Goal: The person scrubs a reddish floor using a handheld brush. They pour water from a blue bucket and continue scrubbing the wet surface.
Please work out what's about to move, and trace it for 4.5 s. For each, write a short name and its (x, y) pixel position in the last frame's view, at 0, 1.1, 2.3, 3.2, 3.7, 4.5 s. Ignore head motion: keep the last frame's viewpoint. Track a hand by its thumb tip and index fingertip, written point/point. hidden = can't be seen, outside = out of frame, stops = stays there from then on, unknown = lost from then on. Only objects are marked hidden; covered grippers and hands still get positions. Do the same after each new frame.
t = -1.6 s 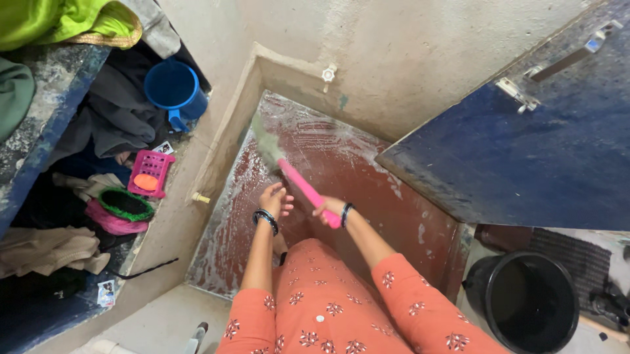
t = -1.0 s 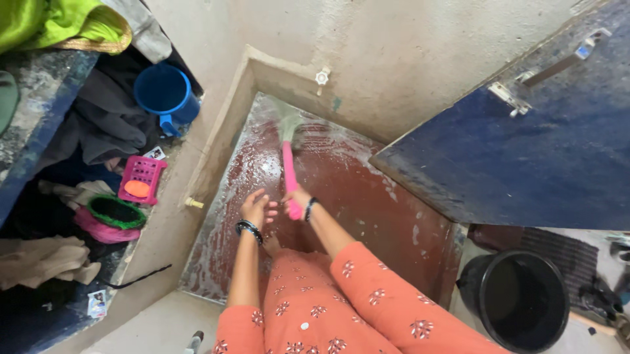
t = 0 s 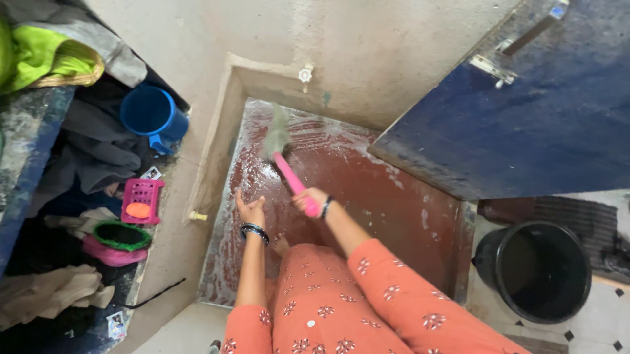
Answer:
pink-handled scrub broom: (282, 163) (266, 168) (296, 173) (285, 193) (378, 202) (305, 191)
left hand: (263, 197)/(238, 189) (286, 184)/(281, 175) (297, 189)/(289, 182) (312, 210)/(296, 209) (377, 220)/(371, 226) (338, 194)/(338, 200)
right hand: (292, 195)/(298, 195) (292, 189)/(289, 191) (310, 195)/(311, 198) (309, 222)/(311, 221) (364, 227)/(364, 226) (326, 207)/(328, 216)

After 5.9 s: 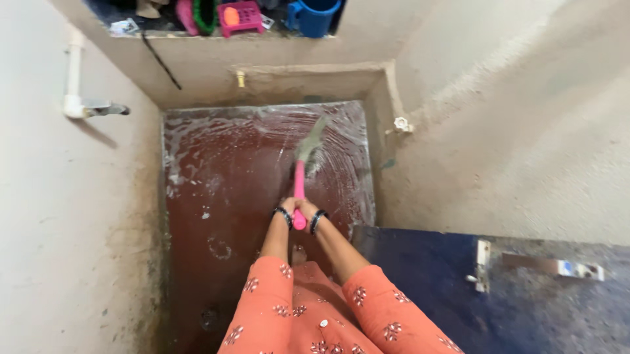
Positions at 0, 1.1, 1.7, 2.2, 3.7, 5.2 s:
pink-handled scrub broom: (300, 169) (227, 174) (267, 175) (196, 194) (265, 159) (186, 160)
left hand: (297, 198)/(297, 205) (253, 198)/(255, 208) (265, 202)/(265, 212) (239, 212)/(243, 221) (263, 182)/(268, 192) (221, 194)/(221, 189)
right hand: (294, 201)/(292, 197) (242, 209)/(240, 213) (265, 206)/(259, 212) (230, 222)/(231, 233) (257, 194)/(257, 192) (213, 205)/(207, 191)

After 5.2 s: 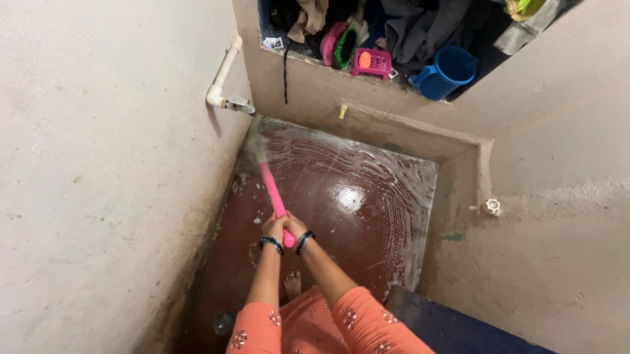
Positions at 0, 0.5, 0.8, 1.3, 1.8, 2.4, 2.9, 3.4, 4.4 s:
pink-handled scrub broom: (267, 174) (281, 171) (335, 180) (253, 181) (355, 201) (299, 205) (314, 213) (363, 226) (366, 230)
left hand: (285, 215)/(285, 210) (306, 207)/(304, 207) (318, 206)/(320, 207) (269, 218)/(269, 219) (348, 236)/(349, 235) (300, 245)/(302, 254) (334, 255)/(332, 265) (353, 260)/(346, 268) (357, 252)/(354, 256)
right hand: (275, 223)/(272, 208) (296, 215)/(289, 206) (306, 211)/(301, 205) (262, 225)/(258, 220) (338, 237)/(333, 230) (289, 254)/(288, 250) (318, 264)/(320, 255) (339, 262)/(342, 256) (355, 259)/(343, 264)

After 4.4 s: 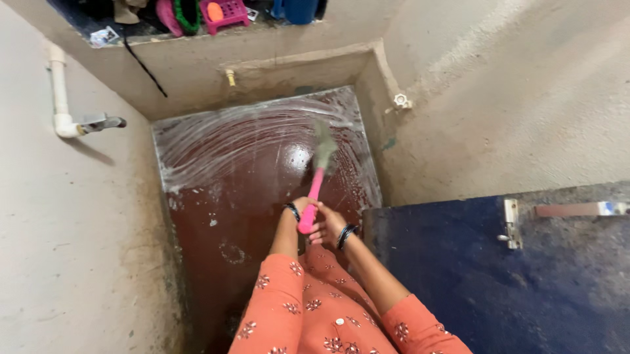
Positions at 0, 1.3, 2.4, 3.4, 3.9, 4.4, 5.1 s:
pink-handled scrub broom: (319, 176) (301, 176) (292, 177) (266, 155) (339, 104) (387, 96) (434, 135)
blue and speckled door: (507, 270) (507, 270) (507, 270) (507, 270) (507, 270) (507, 270) (593, 296)
left hand: (322, 201)/(321, 206) (312, 192)/(313, 197) (298, 197)/(300, 198) (308, 174)/(297, 168) (333, 124)/(316, 114) (427, 116)/(418, 107) (453, 160)/(466, 150)
right hand: (321, 208)/(313, 218) (294, 189)/(297, 198) (285, 189)/(287, 198) (288, 166)/(285, 172) (329, 112)/(324, 114) (401, 112)/(392, 107) (462, 175)/(465, 179)

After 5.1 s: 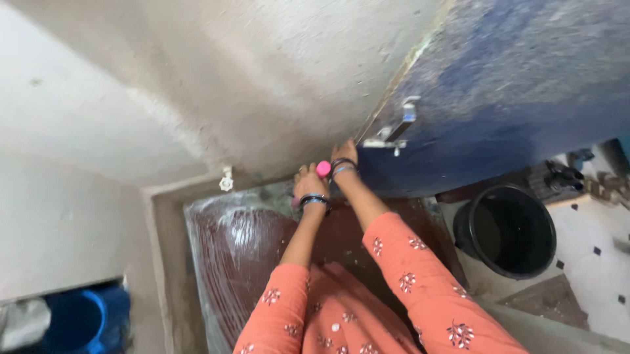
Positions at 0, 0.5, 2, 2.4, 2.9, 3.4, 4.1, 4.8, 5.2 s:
pink-handled scrub broom: (297, 200) (302, 214) outside outside outside outside outside outside outside
blue and speckled door: (492, 103) (525, 171) outside outside outside outside outside outside outside
left hand: (324, 180)/(314, 166) (335, 203)/(333, 194) outside outside outside outside outside outside outside
right hand: (335, 153)/(337, 145) (344, 203)/(346, 203) (568, 348)/(573, 342) outside outside outside outside outside outside

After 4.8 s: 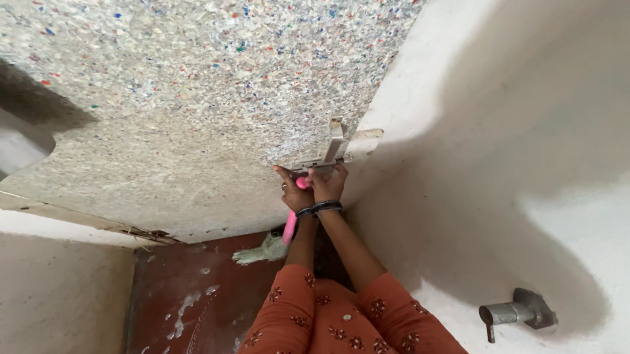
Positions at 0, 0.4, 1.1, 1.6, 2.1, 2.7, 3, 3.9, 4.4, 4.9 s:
pink-handled scrub broom: (287, 236) (293, 233) (239, 265) (197, 318) outside outside outside outside outside outside
blue and speckled door: (202, 123) (220, 118) (211, 163) stops
left hand: (308, 178)/(274, 169) (316, 178)/(279, 166) (269, 213)/(249, 179) (167, 311)/(150, 299) outside outside outside outside outside outside
right hand: (311, 171)/(332, 164) (321, 172)/(342, 166) (279, 209)/(276, 214) (192, 275)/(200, 279) outside outside outside outside outside outside

